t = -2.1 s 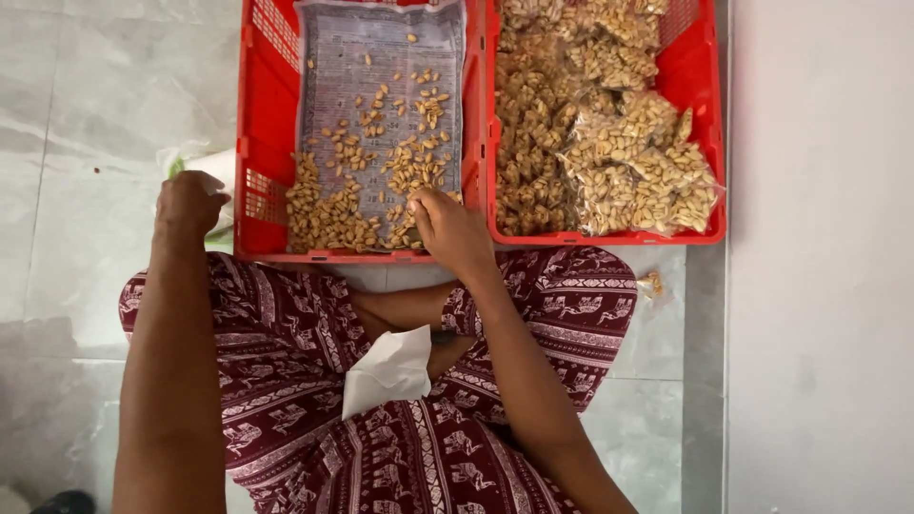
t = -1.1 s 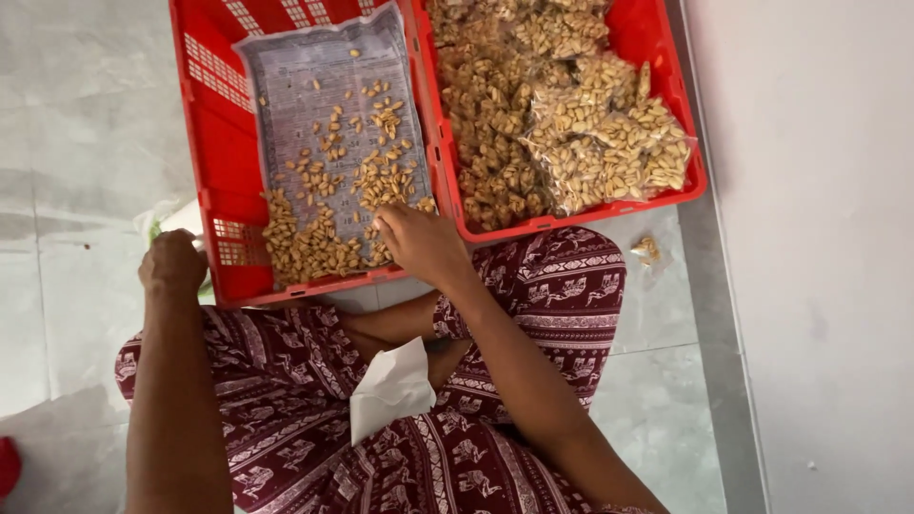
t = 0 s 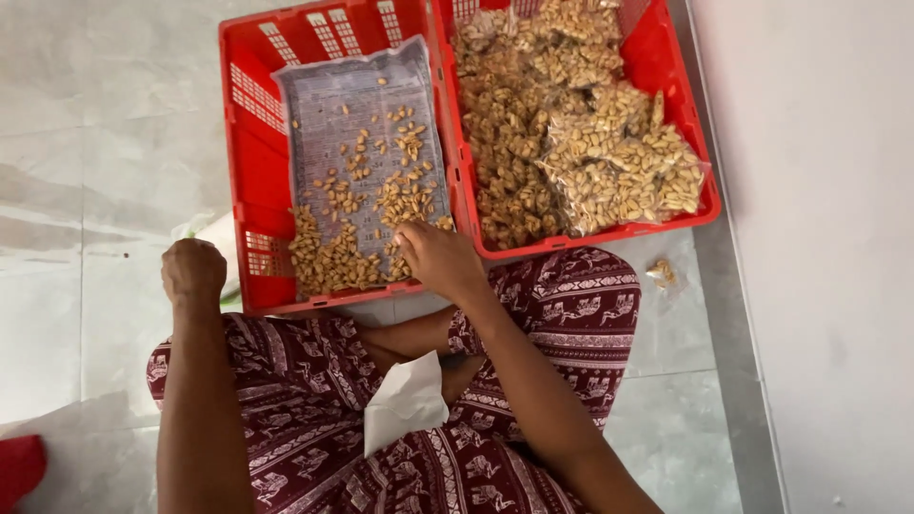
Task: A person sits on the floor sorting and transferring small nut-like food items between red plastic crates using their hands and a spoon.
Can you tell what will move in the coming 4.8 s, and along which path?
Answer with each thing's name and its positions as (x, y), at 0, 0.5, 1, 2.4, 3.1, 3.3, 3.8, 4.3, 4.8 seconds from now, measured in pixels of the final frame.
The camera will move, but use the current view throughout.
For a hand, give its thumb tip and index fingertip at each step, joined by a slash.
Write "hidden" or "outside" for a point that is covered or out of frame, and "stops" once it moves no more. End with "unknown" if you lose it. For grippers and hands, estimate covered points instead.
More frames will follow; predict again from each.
metal spoon: hidden (409, 267) (400, 272) (370, 264) (379, 262) (380, 261) (368, 223) (345, 256) (369, 228)
small clear plastic bag: hidden hidden hidden hidden (149, 230) (193, 216) (267, 207) (252, 196) (286, 201)
left hand: (201, 245)/(203, 262) (238, 258)/(224, 245) (251, 252)/(218, 239) (178, 235)/(177, 236) (128, 227)/(142, 224) (196, 219)/(199, 219) (286, 204)/(282, 209) (248, 197)/(252, 207) (265, 200)/(267, 203)
right hand: (399, 241)/(400, 239) (398, 242)/(399, 234) (392, 246)/(391, 240) (370, 240)/(376, 248) (377, 238)/(385, 242) (376, 236)/(387, 240) (388, 200)/(381, 202) (357, 240)/(355, 244) (402, 203)/(390, 205)

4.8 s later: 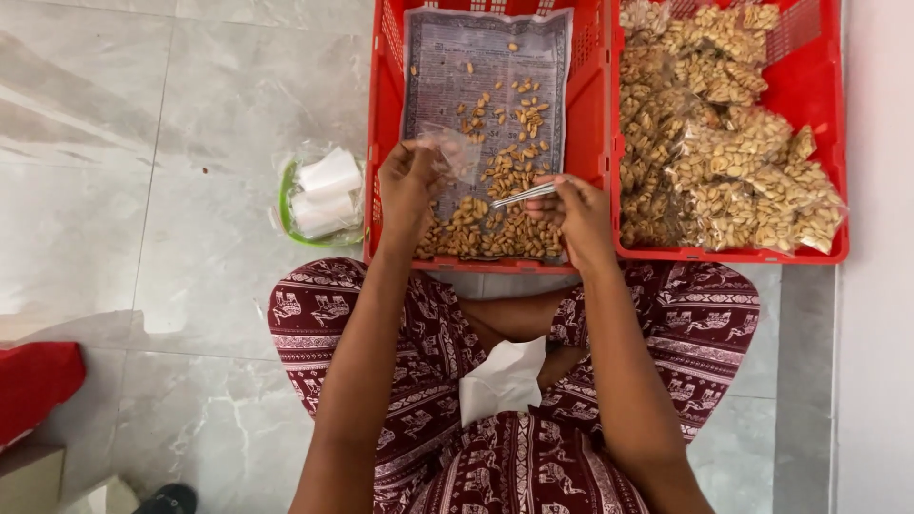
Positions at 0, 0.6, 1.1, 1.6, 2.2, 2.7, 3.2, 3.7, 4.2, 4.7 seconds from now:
metal spoon: (513, 200) (571, 177) (583, 178) (619, 185) (582, 184) (577, 183) (585, 188) (593, 187) (582, 187) (570, 188)
small clear plastic bag: (451, 154) (475, 167) (479, 189) (479, 195) (491, 209) (489, 210) (481, 181) (479, 180) (485, 185) (495, 195)
left hand: (431, 148)/(431, 152) (481, 172)/(483, 147) (495, 181)/(497, 176) (495, 191)/(497, 169) (500, 209)/(504, 173) (503, 213)/(506, 174) (482, 180)/(495, 148) (483, 173)/(492, 144) (489, 173)/(504, 152) (504, 196)/(519, 160)
right hand: (559, 182)/(540, 180) (640, 181)/(616, 172) (654, 181)/(631, 171) (677, 189)/(655, 181) (651, 182)/(627, 176) (645, 180)/(622, 172) (652, 187)/(629, 181) (658, 188)/(634, 181) (645, 189)/(623, 182) (629, 190)/(607, 182)

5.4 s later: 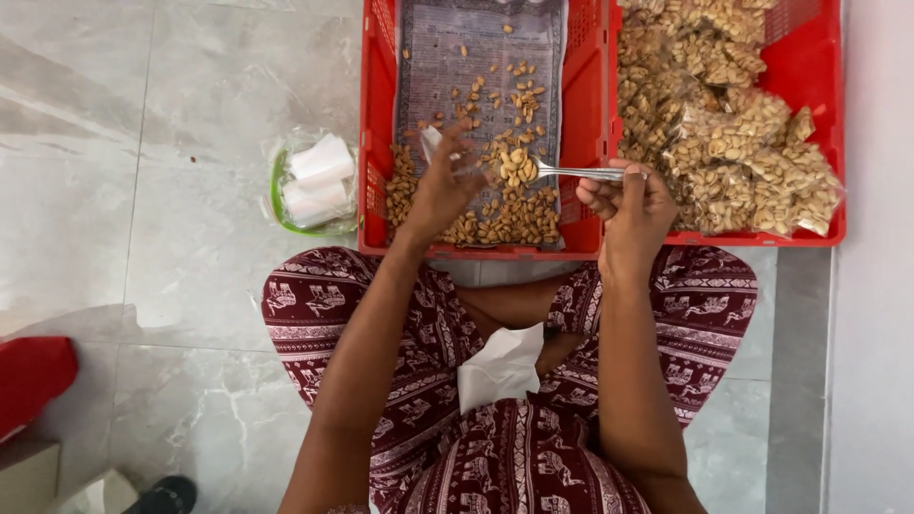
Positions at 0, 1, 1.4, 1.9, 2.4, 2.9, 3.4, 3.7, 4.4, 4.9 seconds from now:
metal spoon: (566, 171) (575, 179) (598, 176) (578, 144) (572, 129) (562, 128) (553, 134) (535, 130) (546, 119) (526, 154)
small clear plastic bag: (446, 151) (473, 170) (486, 179) (494, 179) (493, 180) (492, 183) (495, 183) (497, 176) (498, 176) (501, 203)
left hand: (496, 174)/(470, 121) (446, 149)/(449, 145) (504, 191)/(498, 159) (507, 206)/(502, 145) (505, 200)/(499, 141) (503, 199)/(495, 143) (507, 202)/(501, 141) (503, 195)/(503, 135) (501, 196)/(518, 173) (503, 212)/(527, 176)
right hand: (632, 170)/(612, 163) (634, 179)/(614, 173) (672, 178)/(652, 170) (653, 118)/(624, 121) (635, 89)/(611, 102) (625, 87)/(605, 96) (601, 85)/(584, 99) (561, 81)/(550, 99) (582, 74)/(566, 89) (553, 107)/(540, 123)

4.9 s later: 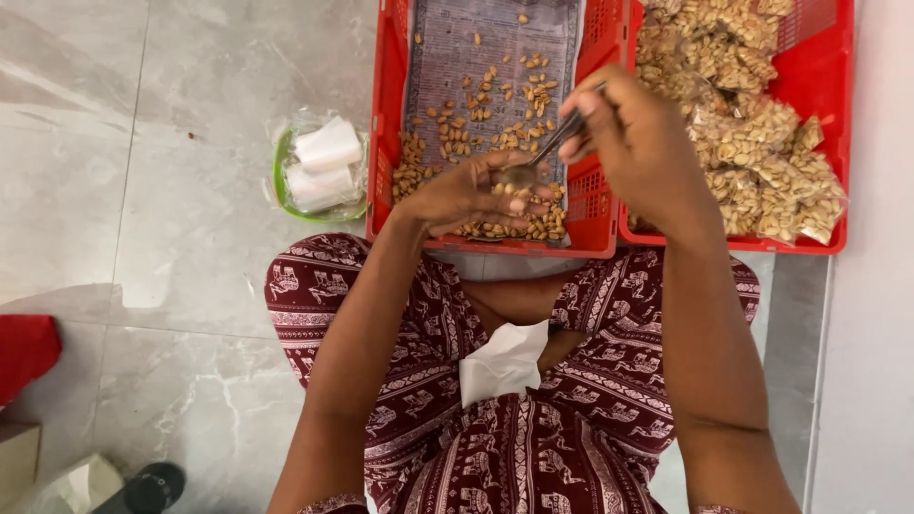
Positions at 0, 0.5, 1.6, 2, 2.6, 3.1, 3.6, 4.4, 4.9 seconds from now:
metal spoon: (553, 144) (567, 134) (552, 152) (564, 157) (525, 157) (516, 183) (612, 106) (607, 98) (596, 106)
small clear plastic bag: (517, 194) (517, 199) (514, 195) (497, 176) (483, 164) (484, 160) (490, 171) (497, 186) (499, 189)
left hand: (520, 204)/(544, 167) (523, 227)/(556, 190) (517, 214)/(541, 189) (510, 192)/(527, 169) (503, 159)/(515, 150) (503, 170)/(510, 138) (505, 187)/(520, 172) (507, 208)/(528, 185) (509, 215)/(529, 189)
right hand: (586, 96)/(569, 112) (604, 89)/(586, 104) (599, 117)/(580, 126) (597, 119)/(586, 133) (548, 137)/(529, 146) (549, 158)/(533, 167) (693, 75)/(664, 79) (677, 49)/(652, 60) (652, 51)/(632, 69)

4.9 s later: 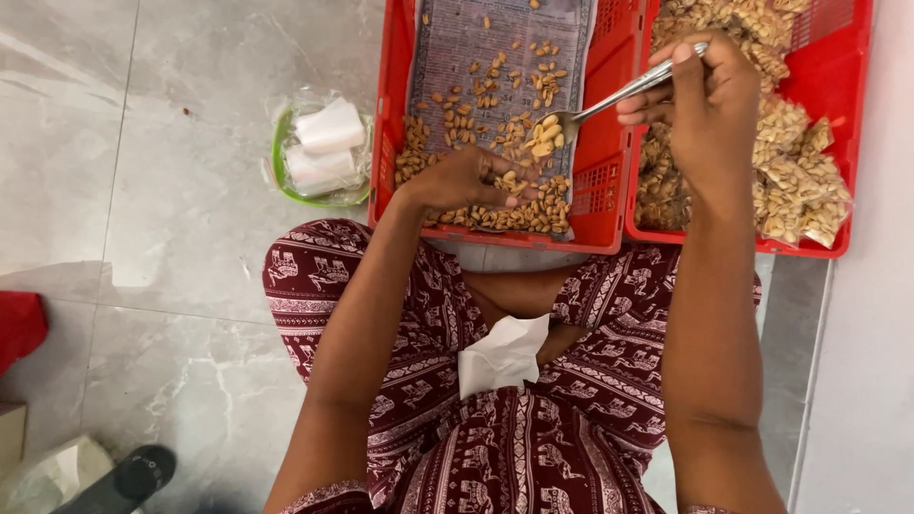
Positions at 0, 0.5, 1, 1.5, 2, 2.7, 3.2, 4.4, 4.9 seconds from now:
metal spoon: (617, 99) (600, 105) (585, 120) (642, 96) (579, 131) (580, 137) (583, 147) (667, 195) (806, 159)
small clear plastic bag: (510, 181) (517, 173) (516, 175) (513, 167) (514, 167) (516, 164) (520, 171) (540, 180) (769, 65)
left hand: (519, 207)/(540, 182) (520, 205)/(534, 191) (519, 206)/(545, 178) (521, 163)/(538, 162) (523, 191)/(540, 168) (521, 192)/(540, 167) (526, 196)/(547, 173) (532, 201)/(550, 167) (533, 181)/(548, 152)
right hand: (681, 44)/(657, 62) (658, 58)/(635, 69) (642, 72)/(616, 87) (732, 72)/(702, 78) (629, 111)/(609, 111) (630, 123)/(606, 123) (627, 130)/(605, 132) (552, 180)/(561, 175) (759, 69)/(786, 49)

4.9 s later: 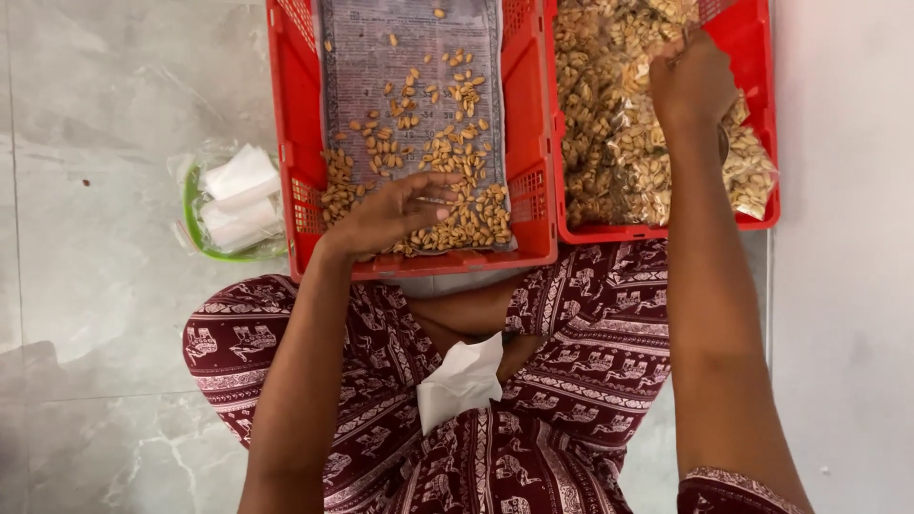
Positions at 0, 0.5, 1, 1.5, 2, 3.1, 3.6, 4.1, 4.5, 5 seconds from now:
metal spoon: (721, 140) (688, 140) (535, 146) hidden hidden hidden hidden hidden hidden hidden
small clear plastic bag: hidden hidden hidden hidden hidden hidden (382, 165) (461, 210) stops
left hand: (447, 214)/(461, 178) (446, 213)/(460, 179) (440, 210)/(452, 185) (204, 151)/(194, 139) (269, 173)/(231, 164) (215, 186)/(215, 186) (361, 163)/(366, 160) (450, 217)/(457, 197) (454, 210)/(446, 205) (452, 213)/(441, 209)
right hand: (662, 57)/(684, 34) (609, 76)/(624, 98) (554, 137)/(533, 130) (481, 224)/(467, 225) (482, 231)/(480, 223) (485, 233)/(481, 227) (487, 227)/(482, 226) (489, 214)/(470, 207) (514, 203)/(493, 198) (485, 223)/(483, 206)

